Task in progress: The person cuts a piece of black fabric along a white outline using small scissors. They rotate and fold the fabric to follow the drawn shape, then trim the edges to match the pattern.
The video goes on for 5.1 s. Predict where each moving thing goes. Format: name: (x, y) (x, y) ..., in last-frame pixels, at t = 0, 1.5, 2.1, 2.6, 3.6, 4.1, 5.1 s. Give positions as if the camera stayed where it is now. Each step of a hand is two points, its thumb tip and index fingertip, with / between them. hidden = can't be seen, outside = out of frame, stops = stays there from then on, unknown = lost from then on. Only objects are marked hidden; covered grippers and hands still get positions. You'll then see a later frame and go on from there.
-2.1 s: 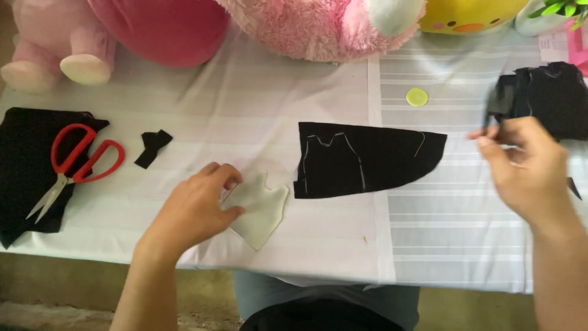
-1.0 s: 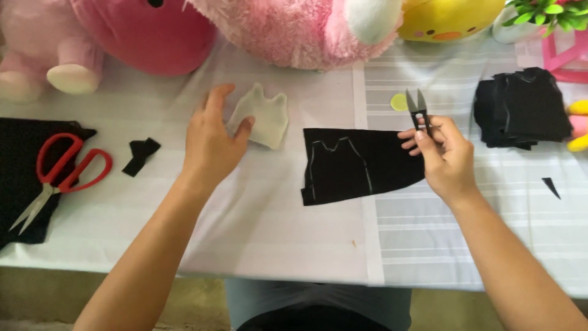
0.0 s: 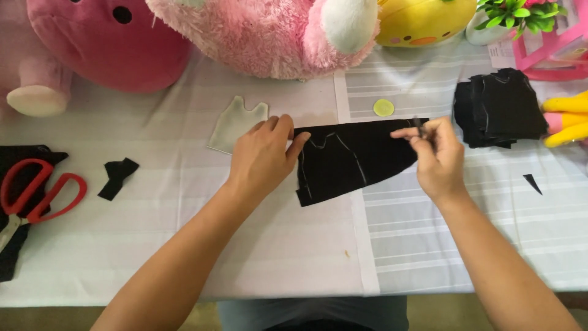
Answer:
black fabric with white outline: (356, 158) (358, 151) (356, 152) (351, 144) (344, 140) (343, 144) (338, 143)
small black thread snips: (420, 130) (433, 120) (432, 113) (358, 145) (387, 135) (365, 132) (360, 136)
left hand: (304, 139)/(286, 139) (320, 170)/(332, 165) (309, 150)/(323, 144) (309, 154)/(314, 135) (302, 144)/(323, 147) (306, 160)/(327, 165) (307, 154)/(332, 156)
right hand: (416, 136)/(419, 140) (425, 130)/(432, 131) (417, 133)/(414, 129) (347, 147)/(352, 140) (374, 121)/(365, 141) (364, 138)/(349, 137) (355, 133)/(351, 144)

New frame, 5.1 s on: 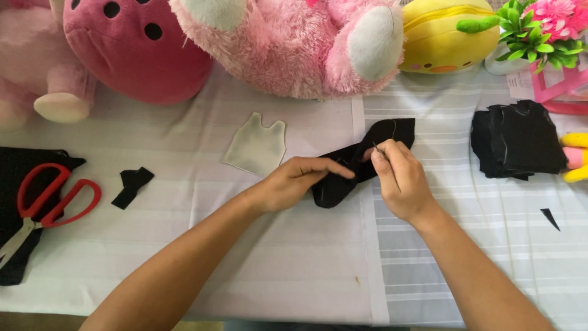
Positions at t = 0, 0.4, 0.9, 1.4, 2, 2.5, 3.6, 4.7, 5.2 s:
black fabric with white outline: (358, 158) (359, 148) (360, 141) (354, 139) stops
small black thread snips: (380, 153) (379, 150) (390, 167) (364, 190) (366, 195) (361, 190) (357, 189) (352, 187) (351, 188)
left hand: (327, 168)/(353, 172) (332, 180)/(345, 162) (324, 165)/(333, 139) (325, 168)/(334, 159) (329, 171)/(331, 140) (330, 170)/(335, 146) (327, 170)/(333, 154) (337, 189)/(346, 157) (337, 188)/(347, 157)
right hand: (376, 149)/(370, 160) (375, 151)/(372, 158) (389, 156)/(378, 173) (358, 177)/(340, 186) (358, 181)/(340, 186) (356, 180)/(343, 182) (354, 183)/(340, 181) (347, 182)/(342, 190) (345, 184)/(343, 189)

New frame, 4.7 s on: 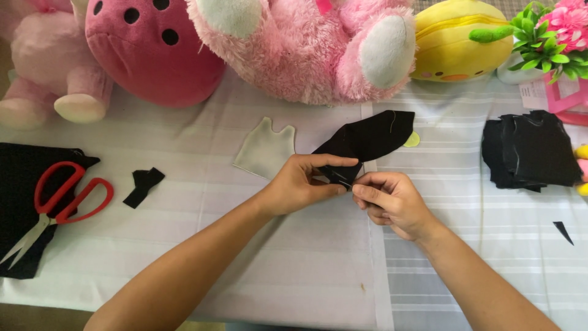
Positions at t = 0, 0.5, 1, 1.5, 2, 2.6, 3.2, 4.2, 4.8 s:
black fabric with white outline: (362, 142) (362, 141) (361, 143) (361, 143) (361, 142) (361, 142) (360, 142) (356, 139) (353, 156)
small black thread snips: (360, 190) (360, 191) (361, 189) (361, 191) (359, 191) (360, 193) (360, 189) (388, 160) (472, 180)
left hand: (345, 191)/(356, 161) (346, 191)/(356, 161) (343, 183)/(355, 167) (346, 193)/(358, 167) (347, 196)/(359, 171) (346, 198)/(359, 171) (345, 194)/(360, 166) (330, 197)/(347, 168) (350, 209)/(358, 211)
right hand: (355, 186)/(351, 193) (354, 187)/(351, 193) (355, 185)/(352, 191) (355, 187)/(352, 194) (352, 190)/(355, 198) (354, 190)/(355, 197) (355, 188)/(355, 192) (389, 162)/(383, 153) (470, 176)/(466, 203)

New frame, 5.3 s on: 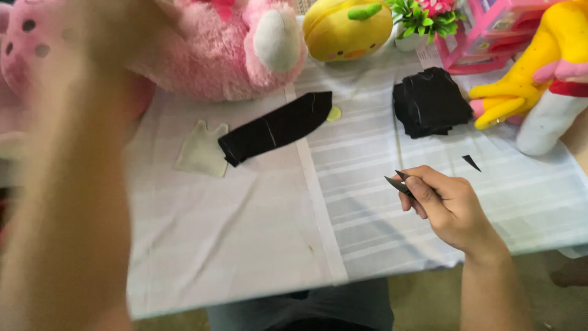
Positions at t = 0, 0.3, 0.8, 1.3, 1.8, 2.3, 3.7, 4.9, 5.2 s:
black fabric with white outline: (276, 128) (276, 128) (276, 128) (276, 128) (276, 128) (272, 138) (289, 188) (282, 201) (273, 207)
small black thread snips: (403, 186) (490, 207) outside (553, 315) (565, 253) (488, 276) (300, 259) (317, 258) (325, 246)
left hand: (286, 70)/(277, 77) (307, 109)/(328, 109) (361, 302)/(379, 271) (370, 285)/(378, 277) (241, 190)/(241, 182) (224, 177)/(218, 177) (264, 252)/(263, 253) (279, 258)/(276, 269) (287, 265)/(286, 267)
right hand: (413, 185)/(395, 184) (490, 234)/(479, 227) outside (538, 306)/(529, 296) (540, 240)/(543, 249) (475, 275)/(465, 272) (294, 244)/(281, 264) (300, 245)/(309, 264) (313, 254)/(302, 253)

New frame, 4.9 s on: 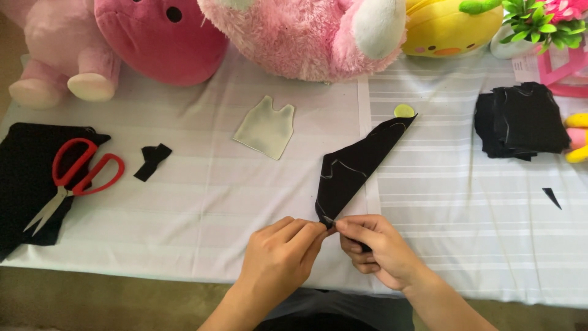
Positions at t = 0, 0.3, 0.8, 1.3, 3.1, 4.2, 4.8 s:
small black thread snips: (354, 238) (365, 228) (580, 220) (529, 277) hidden hidden (544, 253)
small rectangular black fabric scrap: hidden (336, 235) (539, 206) (567, 193) stops
left hand: (322, 228)/(318, 237) (331, 236)/(329, 238) (367, 279)/(366, 264) (381, 285)/(384, 274) (390, 297)/(397, 276) (398, 308)/(406, 294) (396, 304)/(398, 290)
right hand: (339, 222)/(344, 242) (351, 233)/(338, 230) (544, 206)/(525, 206) (514, 270)/(490, 271) unknown

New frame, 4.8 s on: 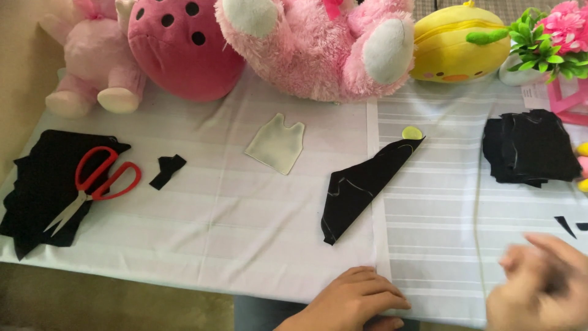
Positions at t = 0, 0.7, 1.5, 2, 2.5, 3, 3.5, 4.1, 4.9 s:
black fabric with white outline: (363, 187) (363, 187) (353, 175) (354, 163) (356, 192) (357, 196) (367, 182) (363, 185) (366, 174)
small black thread snips: (554, 279) (440, 269) (404, 150) (431, 166) (448, 210) (440, 193) (442, 168) (470, 164) (439, 174)
left hand: (402, 321)/(404, 307) (359, 278)/(351, 275) (331, 178)/(323, 166) (333, 169)/(315, 167) (317, 171)/(319, 180) (315, 168)/(315, 172) (321, 158)/(320, 161) (322, 163)/(320, 165) (324, 158)/(319, 160)
right hand: (538, 263)/(531, 238) (419, 271)/(401, 271) (391, 151)/(387, 130) (409, 169)/(412, 175) (415, 215)/(424, 219) (415, 202)/(419, 200) (424, 172)/(422, 165) (460, 148)/(447, 144) (435, 176)/(436, 178)

